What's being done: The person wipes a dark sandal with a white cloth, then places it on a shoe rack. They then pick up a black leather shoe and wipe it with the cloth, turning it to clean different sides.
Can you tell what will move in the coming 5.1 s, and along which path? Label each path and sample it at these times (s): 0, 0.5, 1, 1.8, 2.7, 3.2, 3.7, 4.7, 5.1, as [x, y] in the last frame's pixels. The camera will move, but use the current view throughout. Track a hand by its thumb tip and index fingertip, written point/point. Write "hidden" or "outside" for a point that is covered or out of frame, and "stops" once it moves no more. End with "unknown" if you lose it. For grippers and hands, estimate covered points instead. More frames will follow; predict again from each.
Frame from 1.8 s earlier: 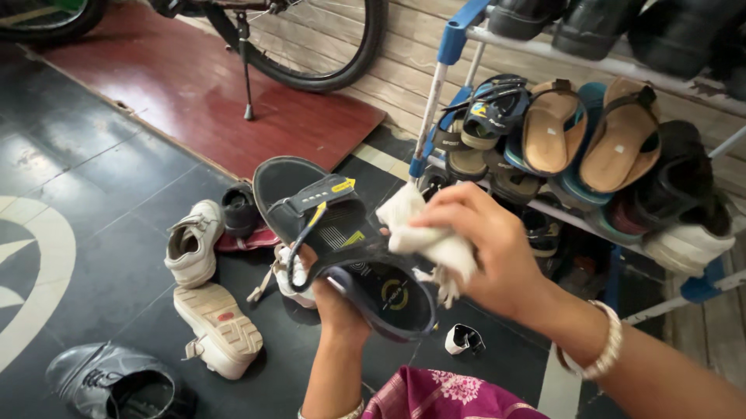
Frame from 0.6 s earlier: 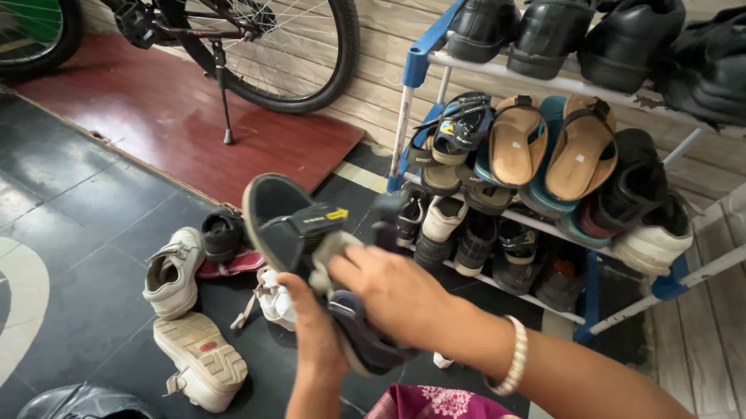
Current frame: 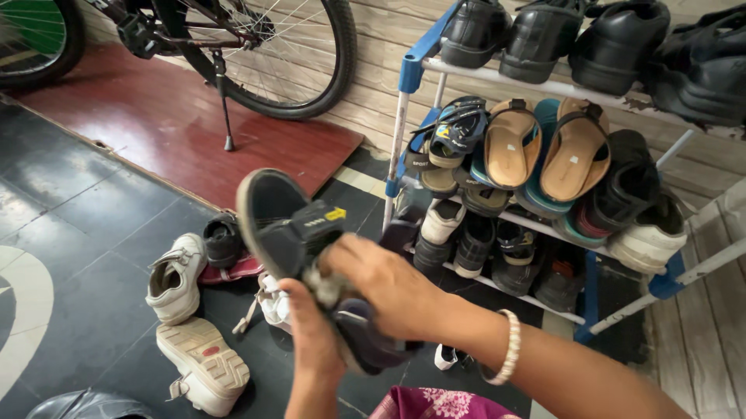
dark sandal with yellow tags: [317, 268] [324, 269] [309, 264] [284, 281] [270, 284] [279, 281] [278, 288] [327, 291] [344, 304]
white wiping cloth: [326, 283] [338, 269] [321, 272] [377, 223] [338, 283] [354, 280] [371, 273] [338, 337] [352, 292]
left hand: [277, 283]/[332, 254] [294, 292]/[329, 257] [271, 287]/[325, 247] [248, 279]/[286, 247] [228, 287]/[287, 249] [227, 289]/[279, 246] [233, 296]/[272, 248] [324, 265]/[321, 247] [328, 267]/[325, 250]
right hand: [353, 302]/[327, 268] [341, 281]/[332, 253] [365, 301]/[328, 273] [383, 240]/[357, 205] [357, 316]/[323, 307] [381, 315]/[340, 308] [388, 308]/[365, 302] [370, 353]/[346, 363] [376, 342]/[356, 350]

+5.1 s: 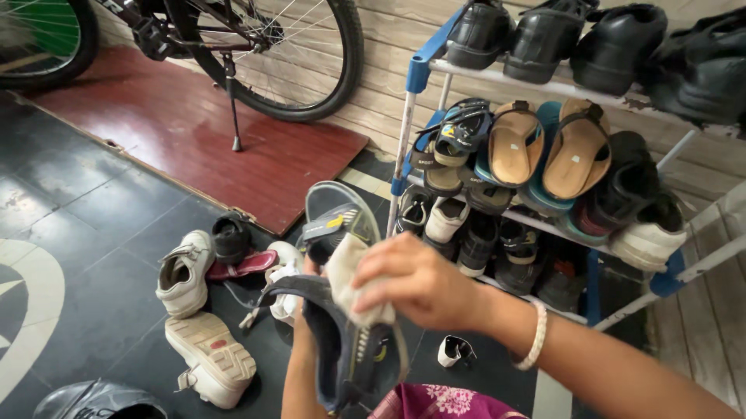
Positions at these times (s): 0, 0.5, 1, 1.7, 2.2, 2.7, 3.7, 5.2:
dark sandal with yellow tags: [347, 300] [343, 290] [332, 292] [349, 292] [354, 288] [337, 275] [349, 288] [336, 277]
white wiping cloth: [356, 279] [346, 318] [384, 260] [361, 221] [396, 195] [412, 225] [361, 292] [351, 288]
left hand: [333, 263]/[329, 248] [342, 261]/[333, 241] [317, 259]/[304, 242] [334, 264]/[304, 223] [333, 268]/[300, 216] [323, 259]/[280, 225] [295, 281]/[347, 255] [279, 271]/[325, 246]
right hand: [379, 326]/[359, 334] [374, 337]/[353, 341] [413, 289]/[393, 296] [384, 251]/[351, 237] [419, 226]/[388, 217] [420, 226]/[397, 209] [378, 312]/[343, 292] [372, 288]/[346, 277]

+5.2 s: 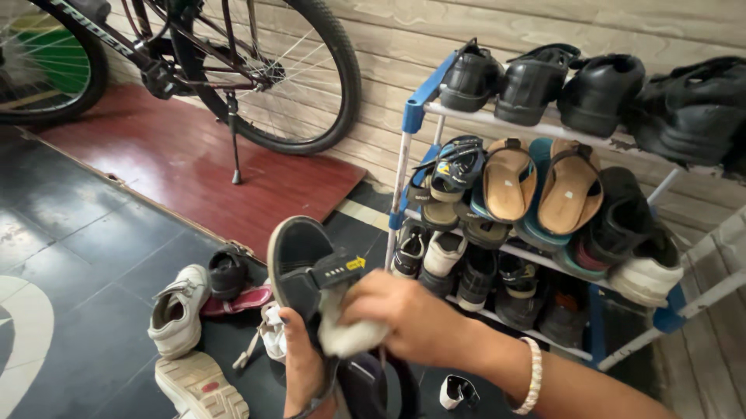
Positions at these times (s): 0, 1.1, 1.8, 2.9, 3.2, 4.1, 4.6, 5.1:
dark sandal with yellow tags: [332, 314] [325, 313] [339, 316] [360, 314] [373, 325] [379, 326] [353, 317] [328, 306]
white wiping cloth: [347, 328] [354, 320] [328, 303] [333, 248] [315, 257] [386, 221] [373, 222] [317, 309]
left hand: [274, 309]/[321, 281] [288, 317]/[348, 292] [298, 313]/[351, 297] [364, 325]/[336, 286] [368, 328]/[347, 288] [373, 342]/[375, 312] [328, 325]/[351, 301] [289, 329]/[339, 297]
right hand: [369, 327]/[342, 317] [385, 358]/[359, 340] [362, 335]/[340, 311] [353, 278]/[343, 249] [346, 295]/[329, 266] [398, 245]/[378, 230] [390, 250]/[375, 226] [340, 326]/[322, 299]

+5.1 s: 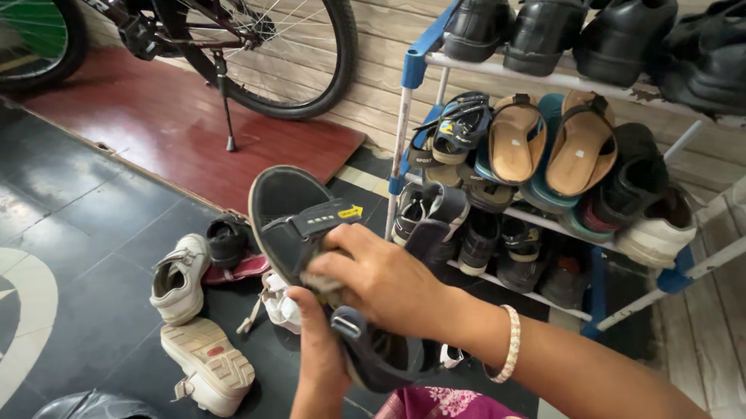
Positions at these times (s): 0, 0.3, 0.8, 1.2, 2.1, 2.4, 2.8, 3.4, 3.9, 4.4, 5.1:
dark sandal with yellow tags: [332, 274] [328, 279] [283, 280] [240, 292] [262, 290] [279, 281] [324, 292] [330, 305] [349, 308] [371, 314] [375, 309]
white wiping cloth: [321, 276] [330, 268] [343, 258] [302, 325] [330, 288] [370, 242] [333, 272] [335, 241] [360, 213] [367, 205] [367, 209]
left hand: [293, 297]/[342, 265] [293, 293]/[337, 268] [254, 290]/[292, 261] [195, 309]/[244, 268] [231, 298]/[259, 262] [268, 289]/[284, 267] [299, 285]/[320, 278] [320, 283]/[323, 262] [333, 285]/[315, 244] [354, 294]/[329, 239] [358, 298]/[332, 245]
right hand: [345, 293]/[325, 266] [349, 288]/[331, 259] [365, 290]/[340, 260] [331, 355]/[302, 340] [350, 288]/[329, 280] [380, 233]/[366, 223] [355, 297]/[336, 282] [359, 275]/[331, 260] [376, 228]/[354, 207] [374, 231]/[349, 217] [376, 234]/[355, 225]

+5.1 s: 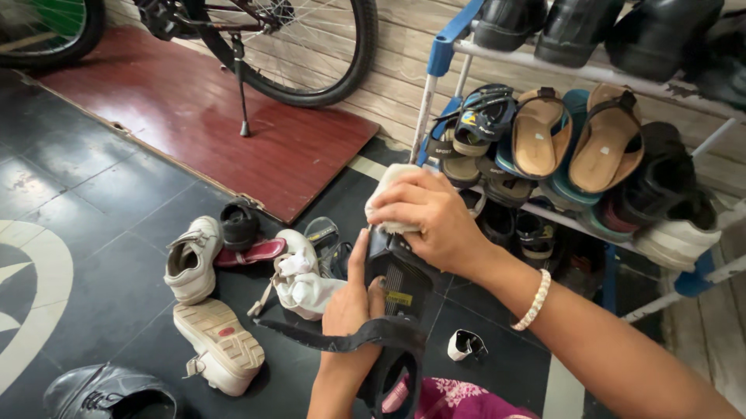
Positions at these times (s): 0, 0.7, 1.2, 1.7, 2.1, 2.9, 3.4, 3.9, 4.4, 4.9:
dark sandal with yellow tags: [396, 297] [400, 273] [352, 257] [361, 263] [357, 270] [289, 268] [311, 266] [296, 279] [419, 251] [585, 284]
white wiping cloth: [394, 196] [418, 183] [344, 245] [362, 251] [352, 250] [314, 265] [298, 269] [385, 287] [512, 301] [656, 359]
left hand: [380, 285]/[356, 231] [376, 275]/[359, 236] [317, 267]/[319, 232] [335, 274]/[334, 246] [325, 275]/[350, 254] [256, 283]/[307, 259] [279, 280]/[288, 251] [274, 274]/[304, 245] [395, 246]/[418, 235] [570, 287]/[594, 307]
right hand: [401, 221]/[382, 211] [415, 186]/[416, 174] [383, 264]/[362, 241] [371, 261]/[365, 244] [358, 259]/[362, 247] [347, 288]/[323, 265] [341, 286]/[311, 268] [390, 308]/[370, 264] [505, 308]/[493, 266] [641, 351]/[633, 315]

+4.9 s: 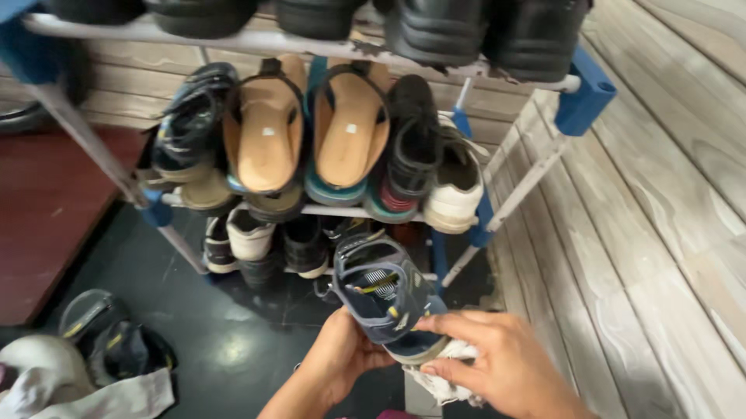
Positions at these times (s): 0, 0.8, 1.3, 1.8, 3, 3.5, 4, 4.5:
dark sandal with yellow tags: [382, 293] [389, 239] [389, 244] [361, 246] [361, 246] hidden hidden hidden
white wiping cloth: [449, 372] [398, 270] [397, 283] [336, 310] [86, 399] [54, 404] [68, 411] outside
white strapped shoe: [41, 378] [41, 378] [41, 378] [41, 378] [41, 378] [41, 378] [43, 375] outside
white sock: [111, 399] [111, 399] [111, 399] [111, 399] [91, 379] [62, 382] [90, 385] [46, 397]
left hand: [370, 301]/[398, 313] [380, 291]/[380, 244] [386, 308]/[384, 253] [318, 334]/[299, 268] [54, 418]/[26, 404] outside outside/[69, 406] outside
right hand: [433, 372]/[424, 324] [392, 259]/[401, 240] [392, 287]/[401, 252] [343, 328]/[323, 290] [90, 398]/[81, 391] [66, 382]/[43, 381] [61, 403]/[25, 402] outside

